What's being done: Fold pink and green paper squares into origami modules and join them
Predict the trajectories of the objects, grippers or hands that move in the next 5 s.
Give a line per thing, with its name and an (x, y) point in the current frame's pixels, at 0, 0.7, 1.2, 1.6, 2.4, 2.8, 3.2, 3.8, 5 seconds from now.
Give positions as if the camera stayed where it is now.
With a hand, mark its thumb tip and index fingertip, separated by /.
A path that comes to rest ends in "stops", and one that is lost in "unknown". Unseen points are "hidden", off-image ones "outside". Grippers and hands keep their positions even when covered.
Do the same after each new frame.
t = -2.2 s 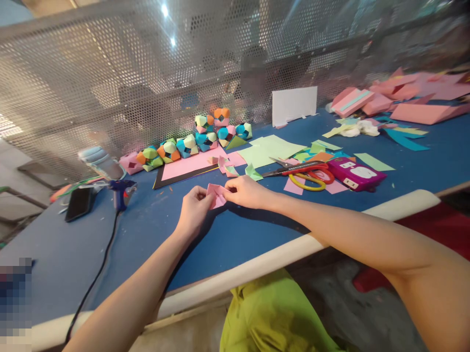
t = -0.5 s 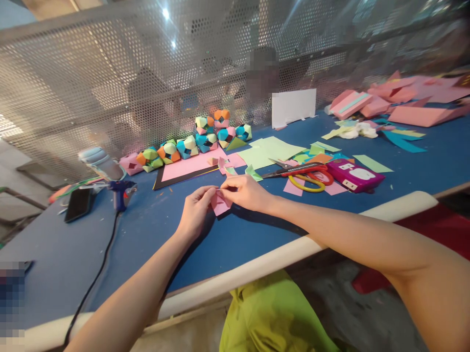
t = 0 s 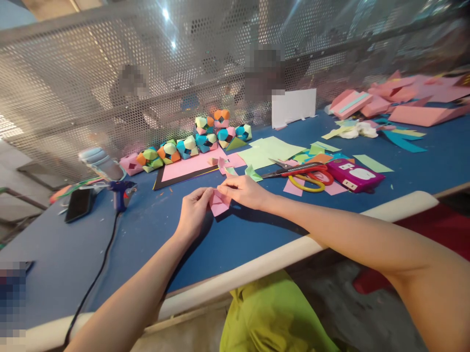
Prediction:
pink origami module: (220, 202) (211, 193) (202, 191) (206, 194) (217, 195) (225, 201) (212, 198) (220, 199) (224, 200)
light green origami module: (253, 174) (253, 174) (253, 174) (252, 177) (234, 198) (235, 197) (224, 198) (232, 193) (231, 189)
left hand: (214, 189)/(218, 193) (215, 188)/(216, 190) (206, 185)/(206, 188) (209, 186)/(211, 191) (220, 191)/(221, 189) (232, 197)/(228, 191) (224, 197)/(221, 191) (229, 197)/(226, 191) (225, 193)/(216, 193)
right hand: (218, 190)/(222, 198) (218, 172)/(231, 186) (256, 160)/(244, 160) (258, 173)/(241, 170) (238, 194)/(228, 184) (239, 188)/(227, 179) (232, 195)/(230, 188) (237, 189)/(238, 190) (227, 193)/(232, 193)

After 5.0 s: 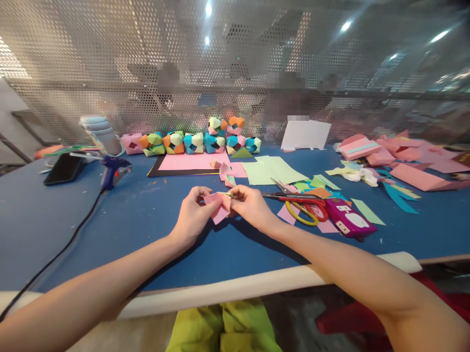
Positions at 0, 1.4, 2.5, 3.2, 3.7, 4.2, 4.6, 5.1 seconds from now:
light green origami module: (228, 199) (218, 196) hidden (218, 199) (218, 199) (222, 194) (221, 196) (220, 199)
left hand: (220, 201)/(211, 198) (220, 206)/(217, 199) (224, 208)/(217, 204) (220, 206)/(222, 207) (220, 208)/(223, 207) (221, 204)/(223, 203) (218, 204)/(221, 205) (220, 207)/(221, 209)
right hand: (222, 201)/(228, 202) (228, 197)/(233, 205) (229, 200)/(236, 204) (226, 207)/(232, 212) stops

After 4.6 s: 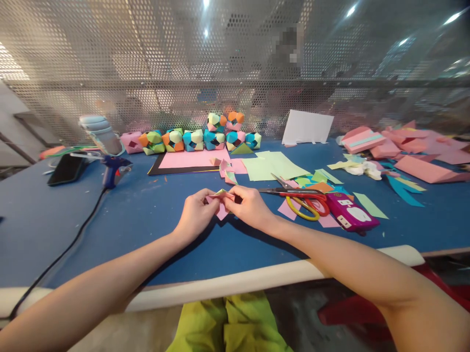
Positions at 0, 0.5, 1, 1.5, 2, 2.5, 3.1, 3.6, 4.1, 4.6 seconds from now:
light green origami module: (220, 193) (220, 195) (219, 196) (218, 196) (224, 202) (213, 197) (215, 203) (209, 199) (220, 197) (222, 187)
left hand: (218, 201)/(221, 202) (220, 204)/(221, 206) (219, 204)/(218, 206) (219, 206)/(213, 209) (218, 208)/(212, 209) (219, 202)/(212, 202) (225, 201)/(215, 208) (217, 197)/(215, 199) (225, 199)/(217, 203) (220, 191)/(215, 198)
right hand: (226, 199)/(230, 206) (225, 200)/(231, 208) (225, 200)/(232, 209) (227, 195)/(224, 202) (229, 194)/(224, 198) (227, 195)/(227, 202) (225, 193)/(227, 198) (225, 197)/(230, 204) (224, 194)/(224, 198) (227, 190)/(232, 196)

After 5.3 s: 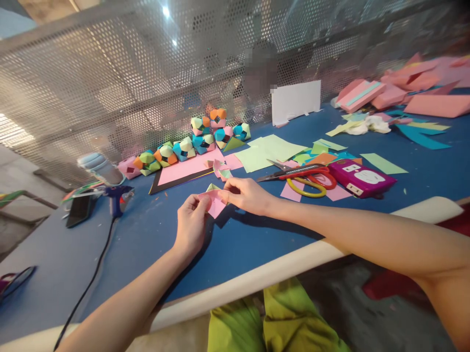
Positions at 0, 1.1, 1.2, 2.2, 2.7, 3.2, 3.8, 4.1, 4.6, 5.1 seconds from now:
pink origami module: (214, 203) (216, 209) (216, 210) (212, 206) (217, 208) (220, 207) (212, 197) (215, 193) (222, 174) (219, 186)
light green origami module: (212, 189) (208, 197) (208, 197) (200, 199) (207, 204) (209, 206) (207, 209) (209, 203) (212, 197) (213, 201)
left hand: (211, 196)/(209, 202) (217, 204)/(205, 208) (217, 205)/(205, 207) (214, 204)/(212, 197) (218, 204)/(216, 199) (220, 204)/(222, 198) (213, 197)/(214, 193) (217, 197)/(217, 191) (216, 200)/(214, 193) (213, 196)/(207, 199)
right hand: (218, 195)/(228, 200) (217, 202)/(222, 203) (217, 200)/(223, 201) (218, 191)/(225, 199) (221, 197)/(224, 205) (219, 198)/(227, 207) (215, 198)/(232, 210) (220, 196)/(228, 204) (227, 177)/(228, 181) (222, 190)/(227, 190)

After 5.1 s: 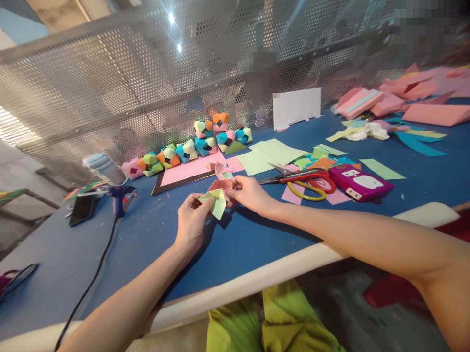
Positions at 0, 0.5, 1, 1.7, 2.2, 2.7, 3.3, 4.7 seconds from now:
pink origami module: (222, 188) (220, 191) (222, 200) (225, 199) (227, 198) (225, 210) (225, 202) (216, 211)
light green origami module: (215, 202) (212, 200) (211, 201) (212, 203) (221, 205) (217, 206) (221, 205) (225, 217)
left hand: (216, 198)/(210, 201) (213, 197)/(200, 197) (215, 200)/(214, 196) (213, 202)/(213, 200) (220, 205)/(222, 204) (216, 204)/(213, 202) (221, 202)/(220, 203) (224, 208)/(218, 215)
right hand: (224, 192)/(229, 192) (221, 199)/(224, 198) (218, 209)/(220, 204) (217, 203)/(219, 200) (223, 202)/(232, 205) (223, 206)/(227, 206) (222, 201)/(230, 202) (222, 203)/(227, 209)

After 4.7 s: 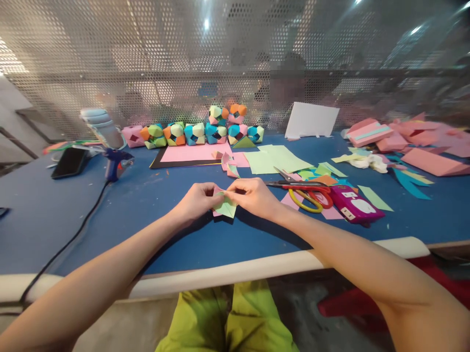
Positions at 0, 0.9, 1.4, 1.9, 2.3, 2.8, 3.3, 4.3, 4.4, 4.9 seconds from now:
pink origami module: (218, 198) (227, 194) (217, 200) (221, 202) (222, 201) (222, 202) (218, 198) (220, 204) (218, 205) (204, 200)
light green origami module: (225, 205) (219, 194) (219, 188) (219, 188) (220, 187) (220, 188) (216, 185) (221, 190) (221, 191) (208, 185)
left hand: (227, 196)/(219, 201) (220, 187)/(215, 193) (214, 189)/(206, 191) (219, 190)/(215, 185) (221, 194)/(224, 187) (223, 186)/(225, 185) (218, 182)/(222, 181) (222, 188)/(223, 187) (221, 188)/(221, 188) (202, 186)/(205, 187)
right hand: (226, 191)/(228, 198) (227, 182)/(230, 188) (224, 187)/(230, 195) (225, 186)/(228, 193) (227, 182)/(226, 192) (226, 185)/(227, 189) (224, 186)/(234, 198) (224, 187)/(234, 194) (224, 188)/(234, 196) (226, 174)/(224, 189)

